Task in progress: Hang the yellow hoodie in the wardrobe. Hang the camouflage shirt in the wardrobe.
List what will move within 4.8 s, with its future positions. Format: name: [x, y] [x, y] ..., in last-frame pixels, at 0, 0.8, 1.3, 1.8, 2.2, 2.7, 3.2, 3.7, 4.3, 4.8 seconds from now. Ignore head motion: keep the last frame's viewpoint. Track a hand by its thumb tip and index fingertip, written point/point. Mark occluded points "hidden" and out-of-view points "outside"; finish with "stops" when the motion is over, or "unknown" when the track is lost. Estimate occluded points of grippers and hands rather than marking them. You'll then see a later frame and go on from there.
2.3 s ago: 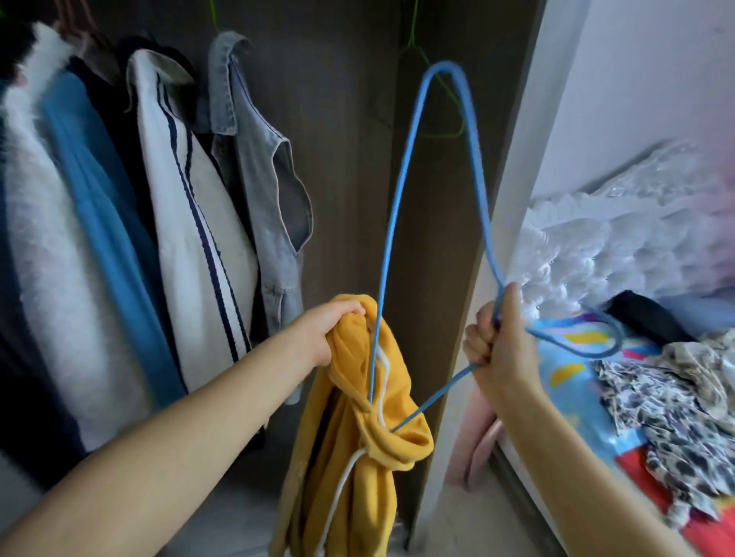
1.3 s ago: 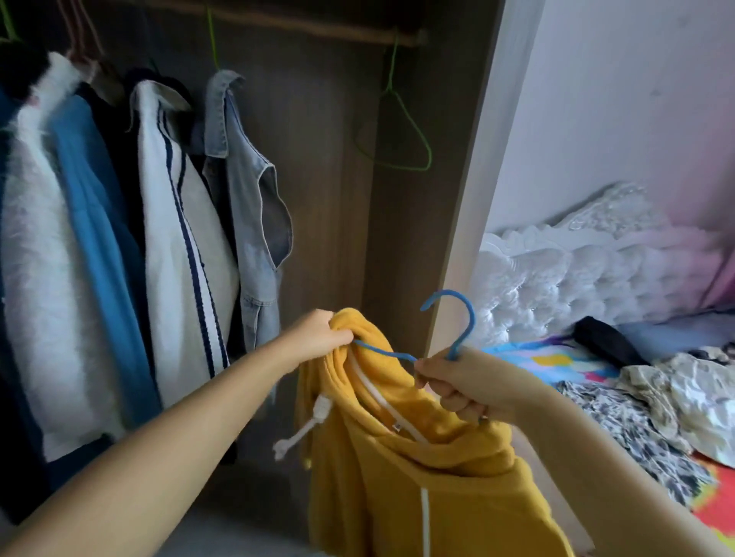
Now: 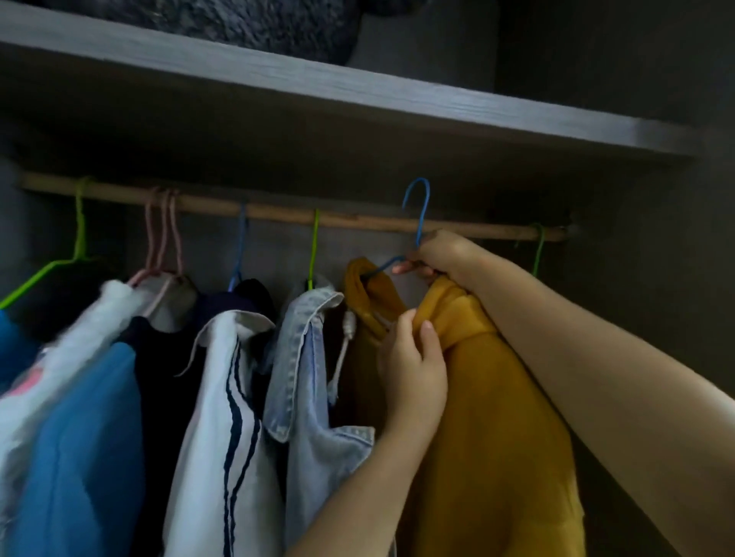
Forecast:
yellow hoodie: [482, 431] outside outside stops
blue hanger: [413, 250] [407, 283] stops
left hand: [427, 314]/[424, 302] [471, 379]/[467, 347] unknown
right hand: [405, 258]/[405, 261] [520, 337]/[510, 321] unknown

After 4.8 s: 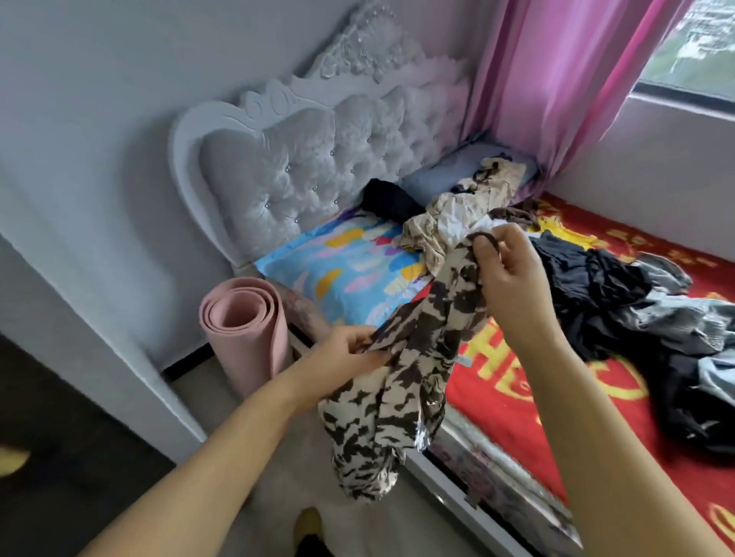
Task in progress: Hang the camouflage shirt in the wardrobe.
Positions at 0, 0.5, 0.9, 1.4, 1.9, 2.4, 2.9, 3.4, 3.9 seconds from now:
camouflage shirt: [402, 373] [355, 460] [211, 538] outside outside outside outside outside outside
left hand: [395, 352]/[396, 349] [300, 376]/[282, 371] outside outside unknown
right hand: [474, 233]/[477, 251] [339, 245]/[357, 285] unknown

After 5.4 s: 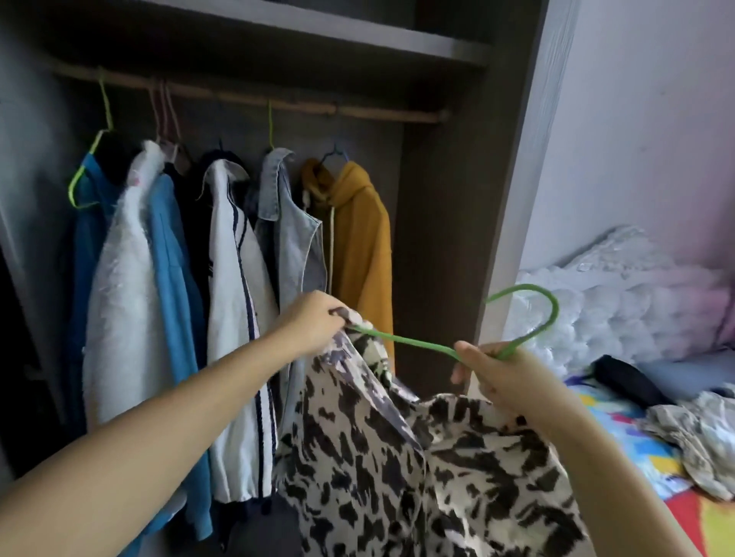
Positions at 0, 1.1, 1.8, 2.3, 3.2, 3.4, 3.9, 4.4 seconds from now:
camouflage shirt: [419, 471] [439, 509] [509, 427] [469, 294] [420, 274] [430, 286] [424, 281] [424, 281]
green hanger: [459, 353] [457, 376] [514, 268] [439, 173] [419, 160] [420, 161] [420, 161] hidden
left hand: [338, 316]/[349, 329] [395, 387]/[386, 409] [440, 290]/[434, 277] [458, 230]/[463, 236] [426, 232]/[426, 241] [423, 253]/[422, 259] [437, 369]/[445, 376] outside
right hand: [451, 341]/[451, 384] [584, 396]/[579, 415] [638, 351]/[661, 374] [479, 214]/[471, 225] [439, 206]/[442, 198] [444, 213]/[460, 193] [488, 378]/[487, 353] outside

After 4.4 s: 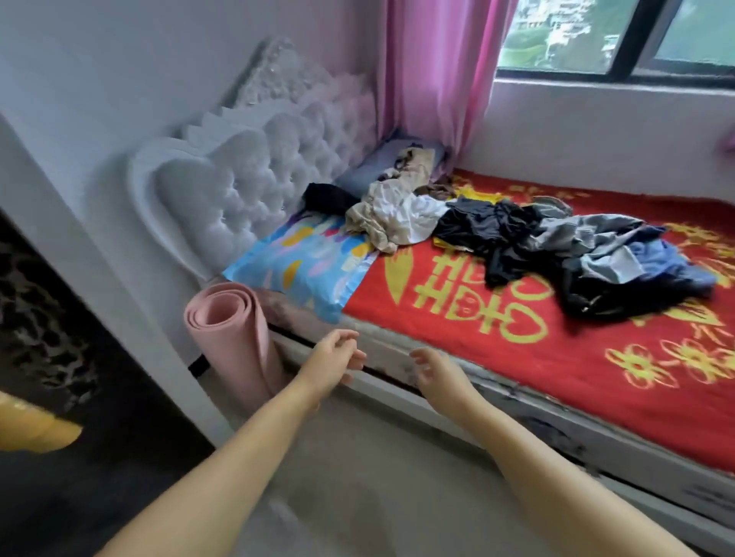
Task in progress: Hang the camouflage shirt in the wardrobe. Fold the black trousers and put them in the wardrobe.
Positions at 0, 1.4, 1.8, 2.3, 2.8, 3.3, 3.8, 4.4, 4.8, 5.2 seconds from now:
black garment with green print: [614, 299] [614, 299] [614, 299] [616, 285] [597, 271] [574, 287] [625, 221] [596, 249] [587, 270] [601, 251]
left hand: [349, 343]/[358, 338] [570, 295]/[572, 298] [599, 310]/[580, 293] [591, 293]/[598, 290] [573, 276]/[583, 274] [533, 278]/[551, 277] [605, 166]/[632, 143] [576, 153]/[598, 150] [602, 208]/[603, 218] [606, 203]/[626, 183]
right hand: [416, 366]/[409, 351] [612, 319]/[604, 317] [603, 313]/[601, 301] [600, 292]/[602, 294] [585, 298]/[584, 281] [569, 305]/[561, 302] [695, 144]/[675, 132] [675, 203]/[667, 209] [614, 201]/[595, 217] [639, 197]/[633, 196]

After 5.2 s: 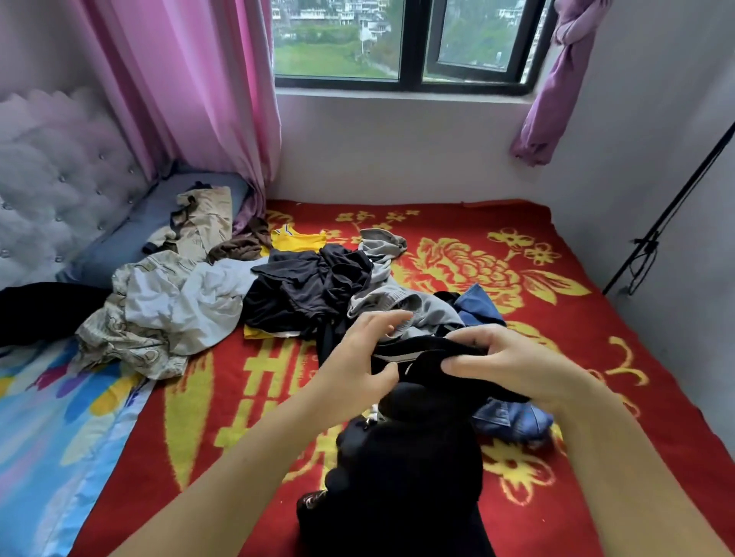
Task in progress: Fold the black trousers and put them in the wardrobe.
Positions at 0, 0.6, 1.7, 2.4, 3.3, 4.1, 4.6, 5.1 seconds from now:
black garment with green print: [408, 459] [400, 356] [320, 388] [271, 338] [255, 309] [253, 248] [269, 458] [257, 450]
left hand: [394, 363]/[414, 322] [290, 190]/[300, 209] [292, 242]/[316, 201] [236, 124]/[225, 116] [65, 55]/[51, 66] [69, 207]/[64, 211] outside outside
right hand: [437, 371]/[426, 373] [555, 238]/[542, 235] [264, 268]/[263, 255] [322, 349]/[305, 307] [442, 360]/[436, 356] [413, 234]/[410, 235] [389, 388]/[389, 390] [241, 469]/[229, 446]

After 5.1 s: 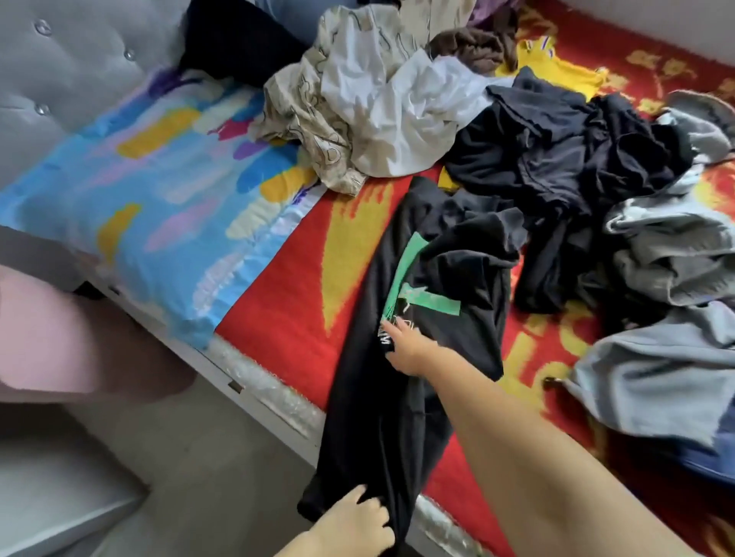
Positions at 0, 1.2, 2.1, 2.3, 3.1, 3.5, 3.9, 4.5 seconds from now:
black garment with green print: [413, 345] [441, 401] [435, 339] [437, 345] [435, 381] [437, 415] [446, 408] [437, 345]
left hand: [358, 527]/[365, 522] [434, 473]/[433, 479] [431, 264]/[415, 248] [427, 271]/[417, 243] [363, 486]/[340, 452] [376, 518]/[374, 504] [381, 507]/[393, 512] [382, 445]/[420, 396]
right hand: [389, 354]/[381, 318] [448, 489]/[443, 448] [442, 271]/[448, 249] [448, 291]/[453, 263] [448, 513]/[455, 506] [451, 556]/[444, 542] [494, 517]/[504, 472] [454, 466]/[451, 397]

